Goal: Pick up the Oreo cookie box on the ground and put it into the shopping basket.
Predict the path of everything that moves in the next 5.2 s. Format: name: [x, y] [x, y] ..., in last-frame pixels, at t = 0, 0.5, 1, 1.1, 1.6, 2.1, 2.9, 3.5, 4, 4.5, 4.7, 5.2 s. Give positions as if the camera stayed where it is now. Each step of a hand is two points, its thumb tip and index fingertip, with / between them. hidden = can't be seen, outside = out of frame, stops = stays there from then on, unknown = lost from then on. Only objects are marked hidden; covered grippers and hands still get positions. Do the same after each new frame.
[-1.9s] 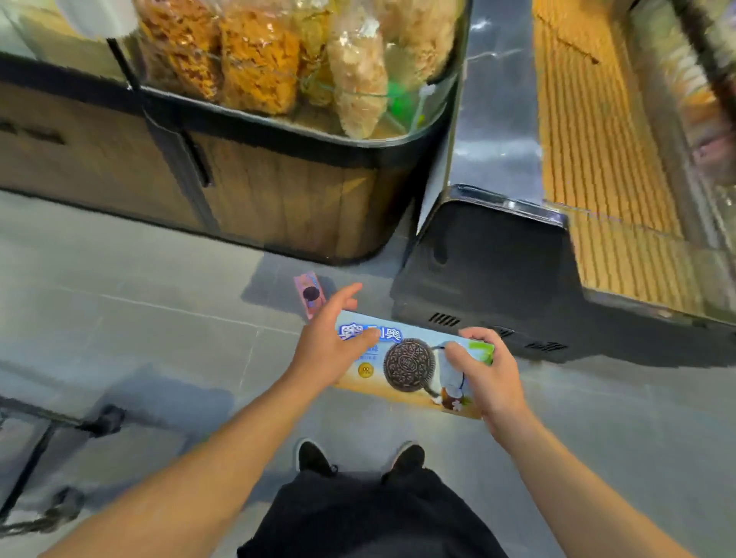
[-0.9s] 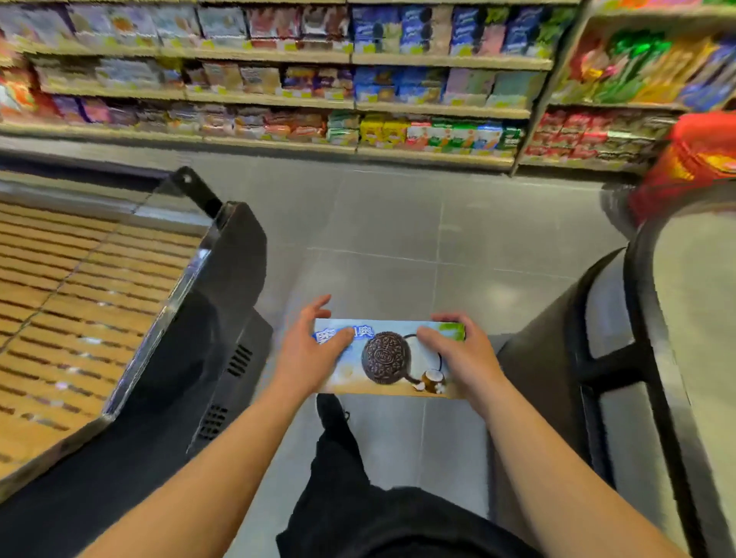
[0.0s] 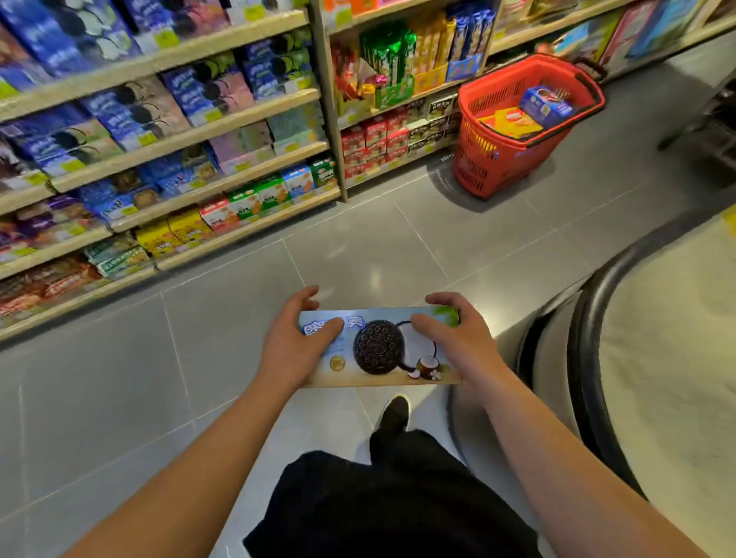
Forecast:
light blue Oreo box: [379, 346] [416, 189] [489, 108] [503, 99] [537, 78] [543, 90] [515, 152] [510, 153] [510, 153] hidden hidden hidden
left hand: [338, 317]/[319, 284] [387, 143]/[374, 122] [483, 47]/[484, 33] [500, 42]/[500, 28] [530, 26]/[516, 27] [537, 44]/[522, 50] [508, 125]/[497, 128] [548, 33]/[532, 35] outside outside outside [591, 86]/[645, 99]
right hand: [412, 315]/[425, 297] [443, 146]/[453, 137] [524, 64]/[539, 64] [541, 52]/[554, 56] [570, 26]/[576, 30] [567, 47]/[568, 48] [528, 119]/[527, 120] [568, 39]/[568, 44] [621, 12]/[650, 8] [682, 10]/outside [667, 28]/[731, 31] [535, 125]/[565, 161]

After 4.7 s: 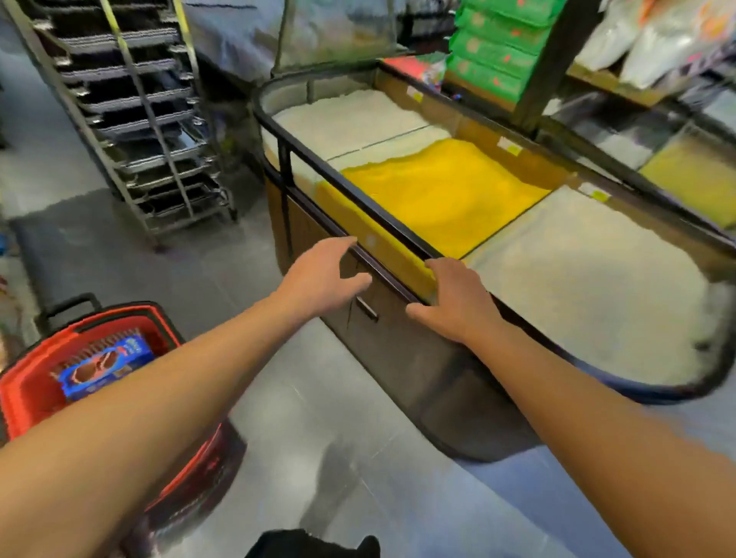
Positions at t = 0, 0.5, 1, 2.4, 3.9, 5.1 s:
left hand: [371, 272]/[355, 231] [556, 407]/[550, 354] outside outside outside outside
right hand: [403, 307]/[426, 264] [581, 468]/[631, 434] outside outside outside outside

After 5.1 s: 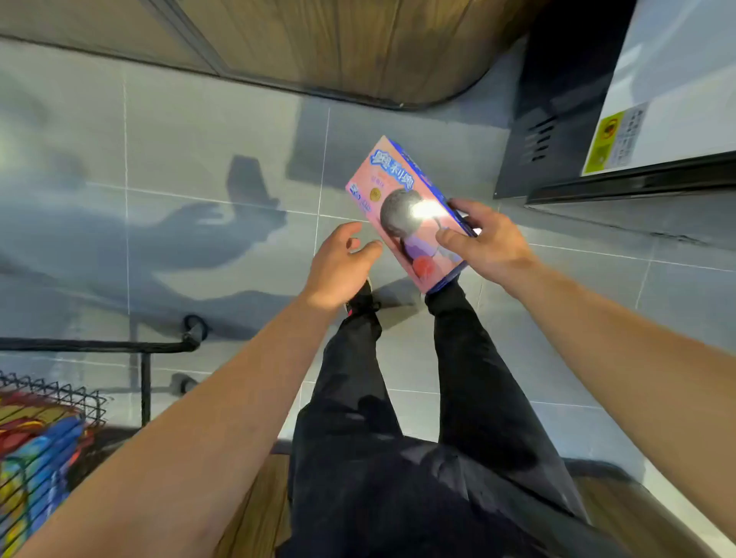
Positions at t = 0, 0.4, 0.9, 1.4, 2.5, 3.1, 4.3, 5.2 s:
pink Oreo box: [408, 215] [610, 361] outside outside outside outside outside outside
left hand: [388, 240]/[369, 224] [592, 282]/[632, 227] outside outside outside outside outside outside
right hand: [433, 234]/[440, 206] [704, 421]/[689, 334] outside outside outside outside outside outside

